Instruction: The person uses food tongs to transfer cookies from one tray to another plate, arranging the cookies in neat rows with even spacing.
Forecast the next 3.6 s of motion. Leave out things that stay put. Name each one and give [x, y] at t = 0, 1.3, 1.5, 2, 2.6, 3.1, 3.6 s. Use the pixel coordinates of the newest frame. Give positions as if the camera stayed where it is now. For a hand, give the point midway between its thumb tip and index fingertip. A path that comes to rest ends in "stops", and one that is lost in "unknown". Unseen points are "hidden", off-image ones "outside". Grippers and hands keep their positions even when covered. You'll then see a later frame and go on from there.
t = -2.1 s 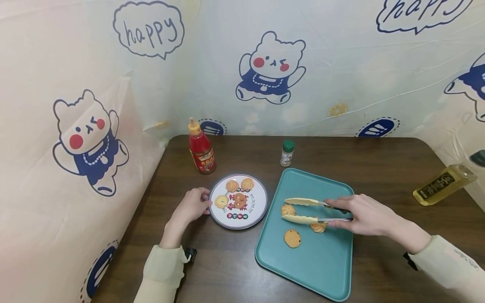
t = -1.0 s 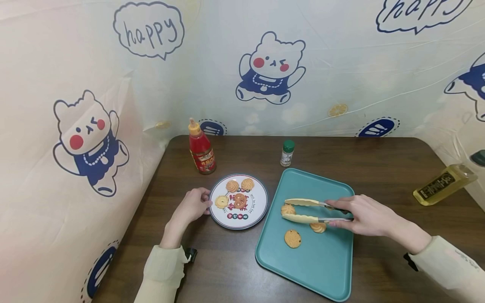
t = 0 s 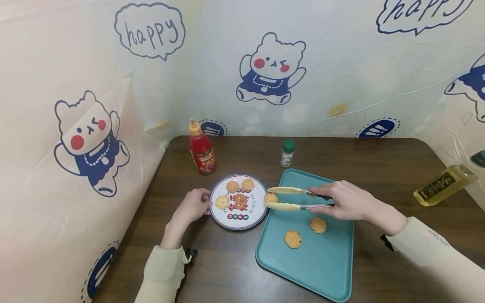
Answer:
yellow-tipped food tongs: [306, 199] [289, 196] [289, 196] [289, 196] [300, 194] [328, 203] [348, 223]
pale swirl cookie: [271, 199] [257, 198] stops
right hand: [303, 202] [282, 198] [282, 198] [283, 198] [294, 196] [325, 206] [344, 225]

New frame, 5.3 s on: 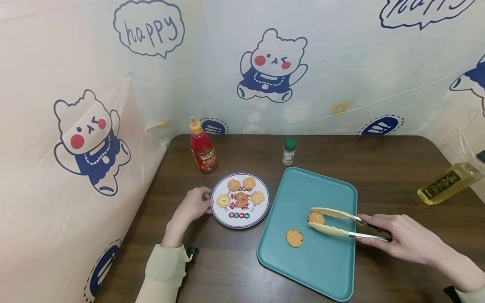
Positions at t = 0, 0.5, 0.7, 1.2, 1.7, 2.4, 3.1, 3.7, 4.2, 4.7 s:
yellow-tipped food tongs: [356, 226] [339, 214] [329, 209] [302, 203] [280, 203] [262, 208] [259, 208] [259, 208] [260, 206] [282, 203]
golden swirl cookie: [316, 219] [301, 209] [291, 207] [268, 204] [248, 207] [233, 214] stops
right hand: [353, 229] [336, 216] [326, 212] [300, 205] [277, 205] [258, 210] [254, 209] [254, 209] [256, 206] [281, 204]

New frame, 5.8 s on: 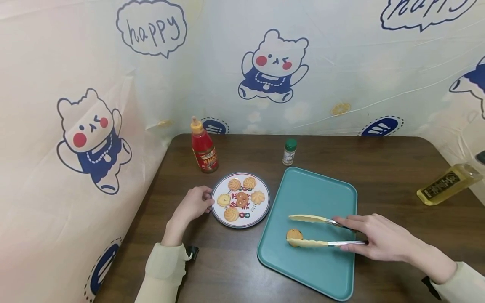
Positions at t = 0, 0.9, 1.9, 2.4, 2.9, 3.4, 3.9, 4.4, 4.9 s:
yellow-tipped food tongs: [333, 232] [333, 237] [301, 211] [288, 209] [285, 209] [285, 208] [286, 207] [309, 195] [357, 187]
flat chocolate chip cookie: [295, 237] [294, 234] [264, 213] [254, 211] [251, 212] stops
right hand: [330, 236] [331, 239] [298, 214] [285, 210] [280, 210] [281, 209] [282, 208] [305, 197] [350, 187]

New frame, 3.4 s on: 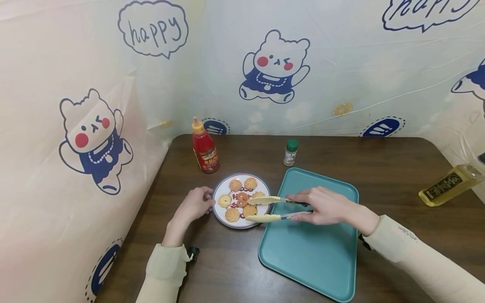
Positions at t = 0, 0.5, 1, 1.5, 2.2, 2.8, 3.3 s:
yellow-tipped food tongs: [286, 209] [287, 208] [310, 196] [359, 188] [384, 199] [386, 204] [390, 207]
right hand: [282, 210] [283, 209] [307, 198] [352, 188] [377, 202] [381, 207] [386, 209]

